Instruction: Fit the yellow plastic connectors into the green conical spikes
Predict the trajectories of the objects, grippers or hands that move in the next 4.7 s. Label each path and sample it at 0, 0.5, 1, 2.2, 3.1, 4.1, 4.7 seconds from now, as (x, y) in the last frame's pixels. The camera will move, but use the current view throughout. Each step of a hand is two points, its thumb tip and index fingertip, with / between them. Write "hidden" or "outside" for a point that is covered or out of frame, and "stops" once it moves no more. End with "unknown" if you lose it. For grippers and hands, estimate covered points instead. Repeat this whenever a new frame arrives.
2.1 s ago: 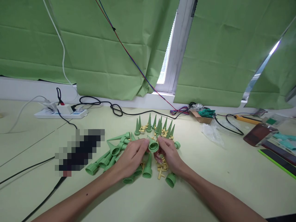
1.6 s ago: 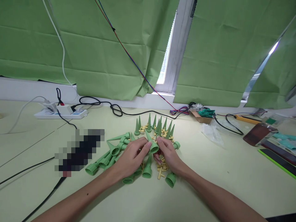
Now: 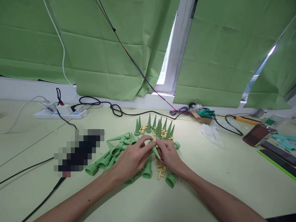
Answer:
green conical spike: (156, 152) (155, 148) (155, 150) (153, 147) (153, 145) (150, 144) (149, 144)
yellow plastic connector: (155, 144) (157, 143) (155, 146) (155, 143) (156, 148) (151, 153) (151, 153)
left hand: (147, 150)/(158, 144) (153, 143)/(153, 136) (155, 150)/(156, 139) (154, 144)/(152, 154) (155, 147)/(148, 155) (152, 141)/(148, 153) (153, 142)/(147, 153)
right hand: (156, 138)/(162, 157) (159, 135)/(160, 152) (157, 137)/(162, 155) (157, 142)/(160, 154) (156, 140)/(161, 153) (148, 152)/(153, 159) (148, 152)/(152, 160)

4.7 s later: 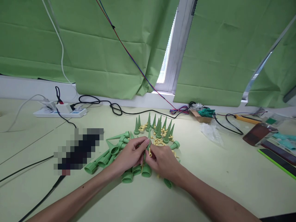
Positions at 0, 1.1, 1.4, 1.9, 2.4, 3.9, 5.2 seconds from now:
green conical spike: (149, 143) (142, 153) (142, 155) (147, 153) (145, 156) stops
green conical spike: (147, 168) (155, 168) (156, 165) stops
left hand: (152, 141)/(146, 152) (145, 140)/(147, 141) (146, 143)/(148, 145) (147, 144)/(148, 145) (148, 146)/(148, 149) (146, 139)/(146, 146) (147, 140)/(145, 146)
right hand: (147, 151)/(151, 159) (154, 158)/(154, 162) (155, 151)/(154, 154) (156, 145)/(152, 145) (154, 148)/(151, 146) (155, 141)/(153, 142) (154, 141)/(151, 142)

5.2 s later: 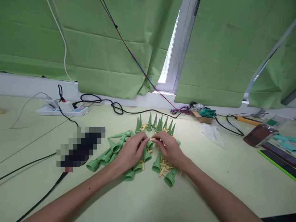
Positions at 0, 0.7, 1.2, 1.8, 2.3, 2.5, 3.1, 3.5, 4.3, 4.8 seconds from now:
green conical spike: (146, 155) (145, 152) (145, 152) (146, 153) (147, 145) (145, 141) (144, 141) (143, 144) (142, 143) (142, 142)
yellow plastic connector: (150, 151) (150, 151) (150, 151) (150, 151) (151, 142) (150, 140) (149, 139) (148, 140) stops
left hand: (148, 139)/(147, 145) (154, 152)/(145, 154) (154, 155)/(144, 157) (150, 158)/(148, 152) (154, 148)/(151, 139) (152, 142)/(150, 137) (151, 139)/(149, 137) (149, 136)/(149, 139) (147, 136)/(147, 140) (148, 137)/(148, 141)

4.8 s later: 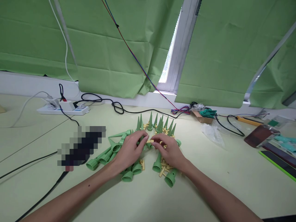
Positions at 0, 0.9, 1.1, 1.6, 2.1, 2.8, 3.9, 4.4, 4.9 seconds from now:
right hand: (153, 143)/(151, 142) (153, 143)/(151, 145) (153, 143)/(152, 145) (153, 142)/(153, 147) (154, 142)/(156, 150) (153, 144)/(152, 146) (151, 147)/(150, 143) (152, 147)/(151, 143) (151, 147)/(151, 145)

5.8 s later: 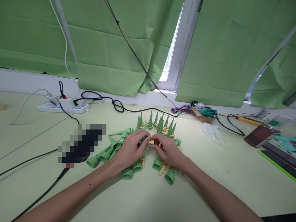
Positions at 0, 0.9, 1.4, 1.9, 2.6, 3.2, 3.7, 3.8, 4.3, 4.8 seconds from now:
right hand: (152, 145)/(149, 143) (152, 144)/(150, 144) (152, 144)/(150, 144) (152, 145)/(151, 144) (152, 145)/(150, 144) (152, 144)/(151, 145) (151, 145)/(150, 144) (152, 146)/(150, 143) (152, 145)/(152, 148) (153, 145)/(154, 148)

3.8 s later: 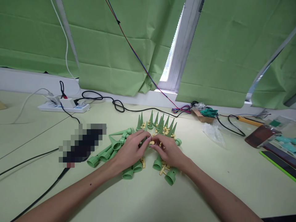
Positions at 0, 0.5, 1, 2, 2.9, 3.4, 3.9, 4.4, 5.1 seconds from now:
green conical spike: (144, 140) (145, 139) (145, 140) (145, 140) (145, 140) (145, 140) (146, 139) (146, 138) (150, 143)
left hand: (150, 138)/(152, 142) (150, 138)/(152, 142) (150, 139)/(152, 142) (150, 139)/(152, 143) (151, 138)/(152, 142) (150, 139)/(152, 142) (150, 140)/(153, 143) (150, 140)/(153, 142) (152, 147)/(154, 132)
right hand: (152, 146)/(150, 143) (152, 144)/(152, 148) (153, 145)/(155, 148) (152, 146)/(152, 147) (152, 146)/(151, 145) (153, 145)/(153, 147) (153, 145)/(154, 149) (152, 144)/(154, 149) (154, 140)/(154, 142)

